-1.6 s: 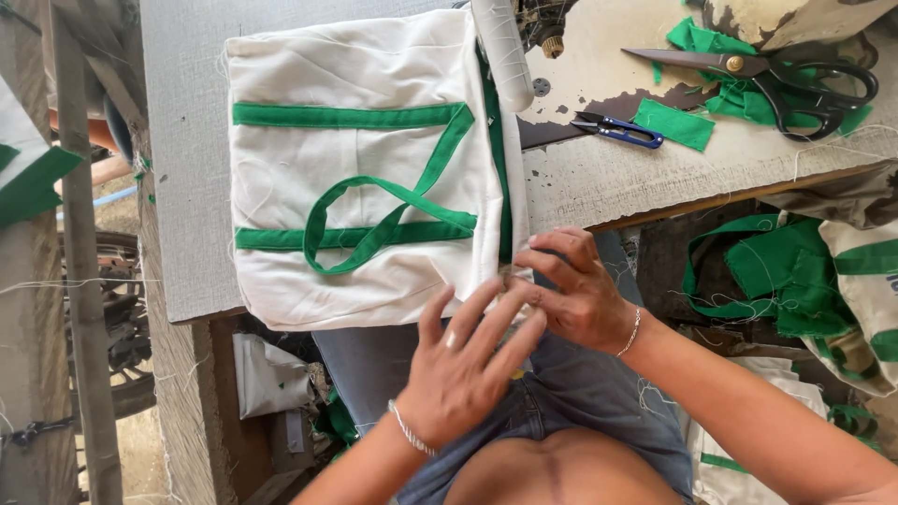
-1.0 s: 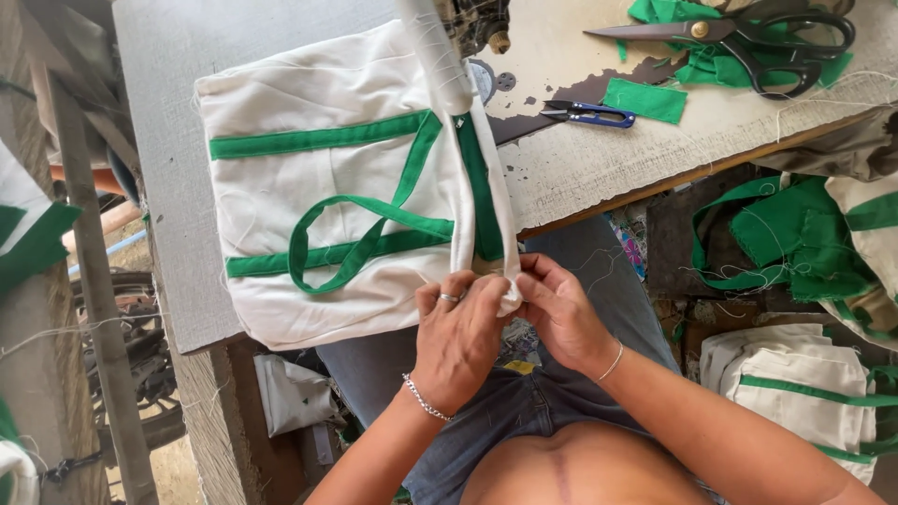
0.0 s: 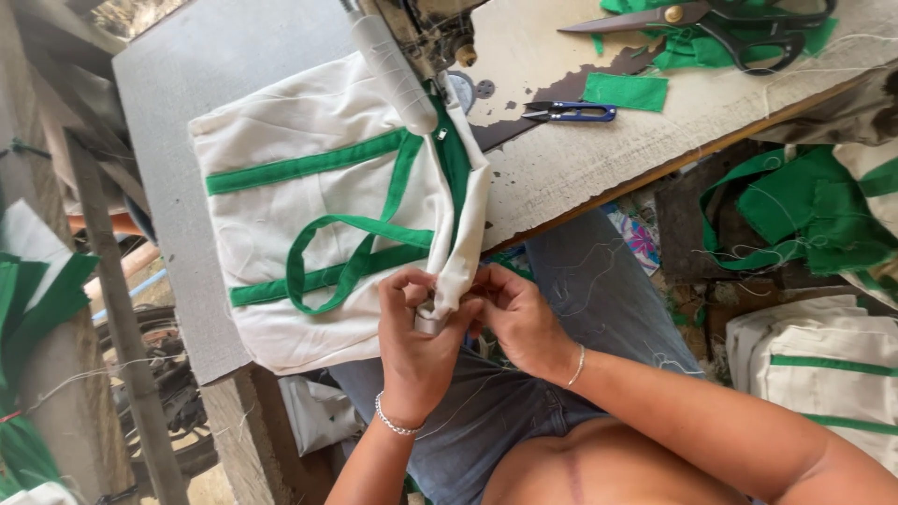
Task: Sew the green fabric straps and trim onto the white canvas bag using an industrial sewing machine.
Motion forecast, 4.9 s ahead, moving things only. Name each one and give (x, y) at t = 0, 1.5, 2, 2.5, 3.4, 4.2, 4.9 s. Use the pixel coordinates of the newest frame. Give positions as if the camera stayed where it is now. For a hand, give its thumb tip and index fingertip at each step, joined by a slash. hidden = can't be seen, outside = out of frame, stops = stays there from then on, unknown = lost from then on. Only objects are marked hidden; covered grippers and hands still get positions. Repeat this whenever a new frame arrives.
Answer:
white canvas bag with green straps: (341, 210) (338, 200) (309, 230) (320, 234) (332, 231) (321, 229) (302, 236)
left hand: (478, 302)/(432, 283) (480, 331)/(497, 306) (478, 334)/(491, 294) (477, 318)/(496, 313) (478, 320)/(485, 305) (467, 333)/(480, 327) (444, 340)/(461, 327)
right hand: (465, 295)/(460, 288) (503, 301)/(518, 320) (506, 282)/(507, 297) (522, 272)/(513, 304) (502, 287)/(528, 315) (500, 304)/(501, 295) (490, 326)/(457, 307)

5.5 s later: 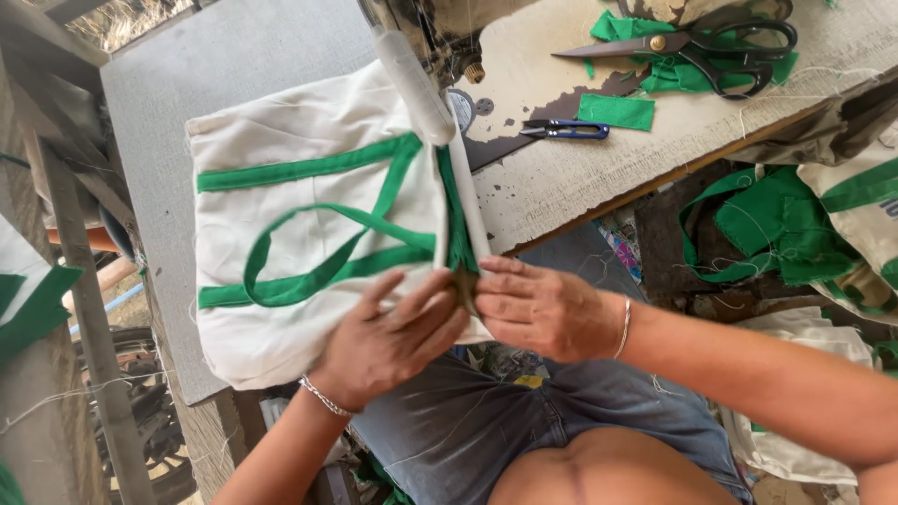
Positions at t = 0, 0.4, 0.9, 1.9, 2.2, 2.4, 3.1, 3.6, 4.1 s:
white canvas bag with green straps: (330, 224) (350, 226) (344, 233) (318, 225) (284, 228) (312, 211) (348, 239) (342, 218) (341, 230)
left hand: (436, 329)/(466, 310) (499, 318)/(476, 266) (508, 356)/(493, 281) (497, 346)/(480, 379) (374, 215)/(376, 177) (405, 255)/(419, 248) (477, 315)/(473, 264) (483, 291)/(478, 232) (481, 247)/(468, 197)
right hand: (485, 329)/(479, 323) (503, 331)/(498, 326) (516, 323)/(503, 320) (445, 224)/(438, 227) (358, 179)/(386, 175) (448, 249)/(453, 264) (497, 325)/(495, 318) (493, 309)/(482, 308) (509, 311)/(506, 321)

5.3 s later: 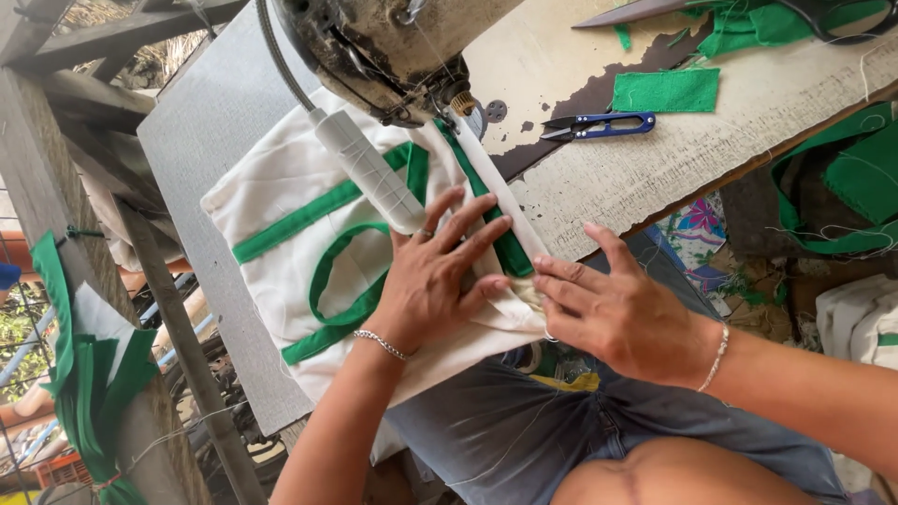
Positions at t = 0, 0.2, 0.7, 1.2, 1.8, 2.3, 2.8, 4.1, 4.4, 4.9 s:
white canvas bag with green straps: (368, 252) (371, 256) (365, 243) (351, 208) (329, 173) (331, 165) (344, 190) (365, 289) (361, 287) (369, 274)
left hand: (508, 283)/(507, 224) (516, 313)/(517, 254) (518, 324)/(527, 254) (504, 297)/(503, 228) (483, 246)/(479, 178) (429, 216)/(440, 181) (462, 245)/(463, 218) (579, 349)/(526, 263) (557, 346)/(508, 246) (521, 190)/(492, 196)
right hand: (558, 320)/(549, 316) (557, 318)/(549, 316) (544, 299)/(541, 296) (524, 254)/(530, 262) (510, 213)/(511, 211) (511, 207)/(515, 202) (508, 204)/(509, 200) (528, 324)/(532, 319) (531, 309)/(530, 306) (536, 317)/(542, 316)

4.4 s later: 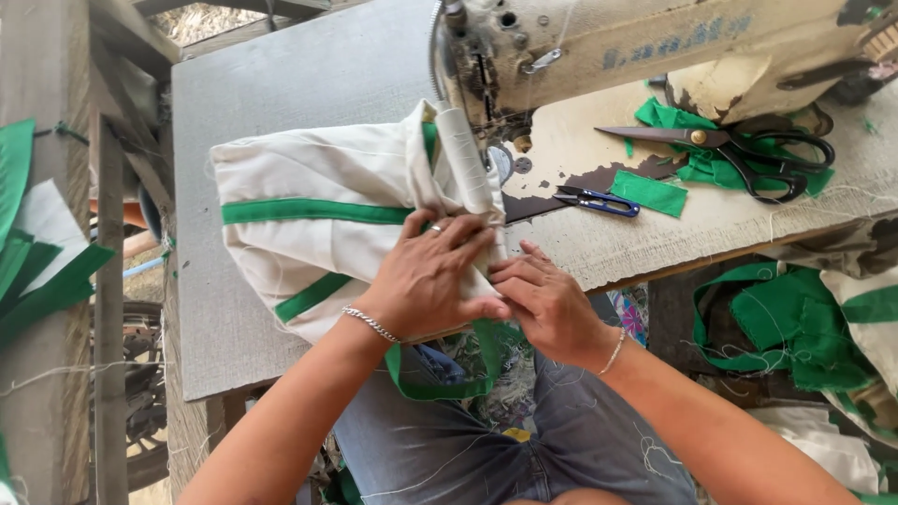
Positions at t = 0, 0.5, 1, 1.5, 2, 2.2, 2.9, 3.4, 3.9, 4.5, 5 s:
white canvas bag with green straps: (362, 231) (366, 229) (366, 226) (366, 224) (359, 225) (352, 235) (365, 238) (370, 237) (368, 229) (363, 222) (353, 203)
left hand: (513, 321)/(495, 236) (512, 203)/(486, 203) (499, 182)/(480, 175) (499, 196)/(489, 184) (506, 219)/(499, 203) (506, 247)/(500, 229) (509, 257)/(507, 232) (504, 253)/(501, 226) (507, 262)/(506, 225) (497, 273)/(506, 241) (491, 275)/(491, 239)
right hand: (495, 296)/(495, 293) (498, 302)/(502, 304) (496, 294)/(498, 294) (499, 293)/(502, 296) (500, 297)/(504, 294) (510, 294)/(502, 288) (506, 181)/(515, 170) (520, 167)/(525, 169) (518, 171)/(531, 173) (504, 195)/(497, 181) (496, 213)/(493, 187)

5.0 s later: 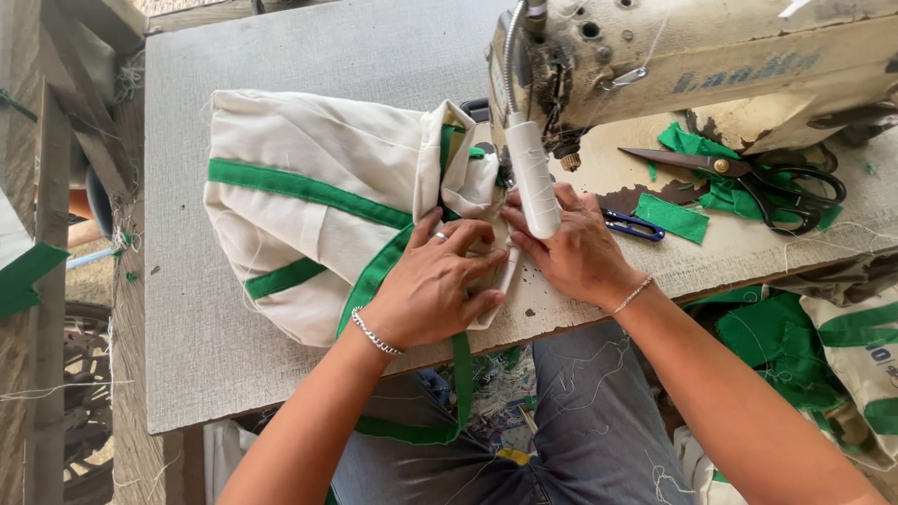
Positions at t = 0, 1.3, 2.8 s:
white canvas bag with green straps: (358, 217) (369, 236) (359, 233)
left hand: (504, 303)/(503, 264) (528, 333)/(515, 256) (514, 313)/(517, 283)
right hand: (509, 237)/(506, 209) (513, 311)/(499, 292) (498, 184)/(523, 178)

